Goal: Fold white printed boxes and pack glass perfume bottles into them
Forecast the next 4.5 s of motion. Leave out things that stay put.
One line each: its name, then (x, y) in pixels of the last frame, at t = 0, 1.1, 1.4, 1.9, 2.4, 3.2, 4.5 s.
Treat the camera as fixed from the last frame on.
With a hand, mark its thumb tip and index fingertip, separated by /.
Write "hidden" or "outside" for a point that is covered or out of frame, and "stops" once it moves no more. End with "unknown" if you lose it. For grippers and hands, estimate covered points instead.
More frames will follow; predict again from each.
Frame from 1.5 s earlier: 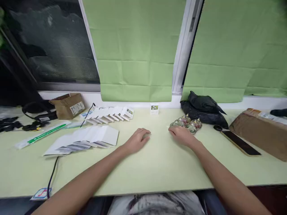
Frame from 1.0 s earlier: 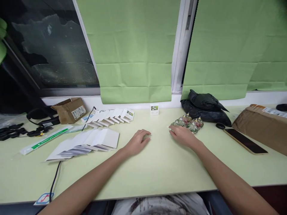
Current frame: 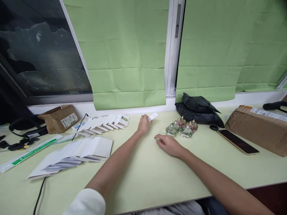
white printed box with green flower picture: (152, 117) (145, 145) (145, 144) (145, 143) (142, 139) (146, 142) (145, 142)
left hand: (151, 121)/(149, 119) (152, 153)/(147, 137) (152, 154)/(147, 136) (150, 152)/(146, 136) (147, 146)/(142, 132) (149, 152)/(145, 134) (146, 151)/(145, 134)
right hand: (158, 141)/(155, 139) (153, 141)/(153, 142) (153, 143)/(152, 140) (158, 141)/(154, 131) (155, 139)/(157, 149) (158, 140)/(156, 140) (155, 138)/(157, 136)

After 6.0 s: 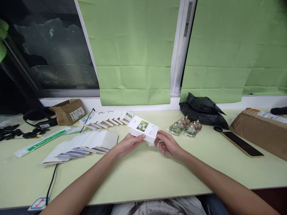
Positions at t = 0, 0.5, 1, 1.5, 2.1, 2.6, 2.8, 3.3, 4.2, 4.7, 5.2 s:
white printed box with green flower picture: (143, 128) (146, 130) (143, 127) (143, 127) (148, 131) (152, 133) (154, 136) (154, 138) (134, 118) (130, 116) (130, 115)
plain white cardboard box liner: (152, 144) (157, 144) (157, 141) stops
left hand: (145, 135)/(148, 127) (146, 137)/(149, 129) (143, 131)/(146, 124) (144, 130)/(146, 125) (146, 132)/(148, 131) (146, 132)/(149, 135) (148, 134)/(149, 138) (148, 134)/(150, 135) (137, 114)/(134, 115) (134, 123)/(134, 124) (141, 121)/(142, 122)
right hand: (157, 134)/(154, 137) (158, 138)/(155, 136) (160, 135)/(157, 135) (158, 134)/(154, 138) (158, 134)/(157, 133) (160, 133)/(158, 132) (161, 131)/(159, 134) (161, 130)/(158, 131) (162, 131)/(160, 130) (161, 133)/(159, 132) (164, 133)/(161, 131)

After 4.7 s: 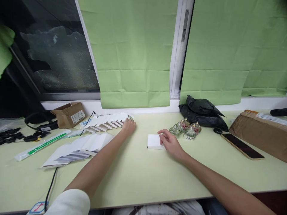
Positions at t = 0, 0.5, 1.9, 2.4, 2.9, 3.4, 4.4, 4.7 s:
plain white cardboard box liner: (156, 142) (156, 142) (157, 149) (133, 129) (136, 131) (139, 133) (145, 142) (148, 141)
round clear glass perfume bottle: hidden hidden (154, 139) (159, 132) (160, 139) (157, 139) hidden hidden
small clear perfume cap: hidden hidden hidden (168, 135) (165, 132) (158, 132) hidden hidden
left hand: (134, 126)/(134, 126) (141, 124)/(142, 125) (150, 153)/(155, 147) (131, 129)/(130, 126) (131, 129)/(132, 127) (133, 130)/(137, 129) (139, 133)/(149, 137) (145, 141)/(148, 141)
right hand: (160, 135)/(158, 134) (164, 136)/(161, 134) (160, 146)/(155, 136) (160, 135)/(162, 130) (159, 142)/(162, 134) (158, 142)/(158, 134) (155, 143)/(161, 138) (157, 140)/(160, 136)

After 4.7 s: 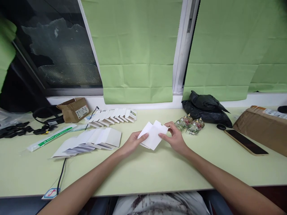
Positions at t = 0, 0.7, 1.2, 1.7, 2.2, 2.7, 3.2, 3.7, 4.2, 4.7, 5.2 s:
plain white cardboard box liner: (152, 135) (154, 135) (152, 138) (147, 129) (118, 136) (118, 134) (115, 134) (113, 138) stops
round clear glass perfume bottle: hidden hidden hidden (159, 135) (159, 135) (159, 135) (159, 135) (159, 135) (157, 141) stops
small clear perfume cap: hidden hidden hidden hidden (160, 127) (160, 127) (160, 127) (160, 127) (159, 133) (157, 135) (166, 127)
left hand: (148, 135)/(152, 136) (151, 137)/(154, 133) (150, 137)/(154, 135) (141, 129)/(144, 128) (118, 138)/(119, 132) (124, 145)/(125, 142) (113, 148)/(120, 143) (147, 139)/(146, 130) (158, 146)/(156, 130) (159, 146)/(159, 141) (159, 145)/(158, 142)
right hand: (160, 134)/(163, 130) (160, 135)/(162, 126) (162, 134)/(162, 131) (164, 131)/(162, 126) (171, 128)/(172, 131) (172, 124)/(171, 129) (171, 125)/(170, 130) (165, 131)/(163, 126) (159, 136)/(157, 131) (159, 138)/(156, 133) (166, 128)/(164, 124)

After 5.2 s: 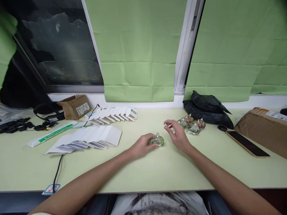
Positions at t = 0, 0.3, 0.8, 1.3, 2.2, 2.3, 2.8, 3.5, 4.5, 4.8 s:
round clear glass perfume bottle: (157, 141) (155, 139) (153, 144) (154, 144) (150, 133) (150, 133) (151, 135) (150, 134) (154, 134) (160, 147)
small clear perfume cap: (166, 126) hidden hidden hidden (162, 138) (162, 138) (162, 138) (162, 139) hidden hidden
left hand: (159, 145)/(158, 141) (157, 142)/(157, 137) (154, 138)/(157, 139) (153, 136)/(153, 138) (148, 134)/(147, 129) (149, 134)/(148, 129) (149, 135)/(149, 130) (148, 134)/(148, 130) (153, 138)/(153, 134) (159, 151)/(159, 146)
right hand: (167, 127)/(164, 124) (162, 137)/(159, 135) (162, 137)/(155, 133) (160, 139)/(159, 140) (165, 135)/(163, 136) (165, 136)/(163, 136) (165, 137)/(162, 134) (165, 137)/(163, 138) (160, 136)/(157, 130) (161, 142)/(163, 142)

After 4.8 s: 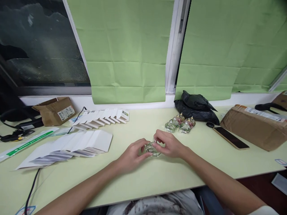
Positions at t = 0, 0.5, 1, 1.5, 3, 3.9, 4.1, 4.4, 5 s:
round clear glass perfume bottle: (153, 149) (166, 155) (181, 136) (181, 132) stops
small clear perfume cap: hidden (155, 140) (155, 140) (155, 140) (155, 141) (173, 138) (177, 136) (176, 134) (176, 133)
left hand: (152, 153)/(152, 148) (154, 161)/(154, 153) (150, 152)/(151, 152) (150, 153)/(150, 153) (149, 151)/(149, 152) stops
right hand: (154, 144)/(156, 143) (164, 146)/(170, 148) (180, 128)/(185, 131) (181, 125)/(183, 126) (162, 144)/(159, 141) (176, 143)/(172, 140) (182, 141)/(177, 137) (182, 139)/(177, 134) (182, 140)/(176, 133)

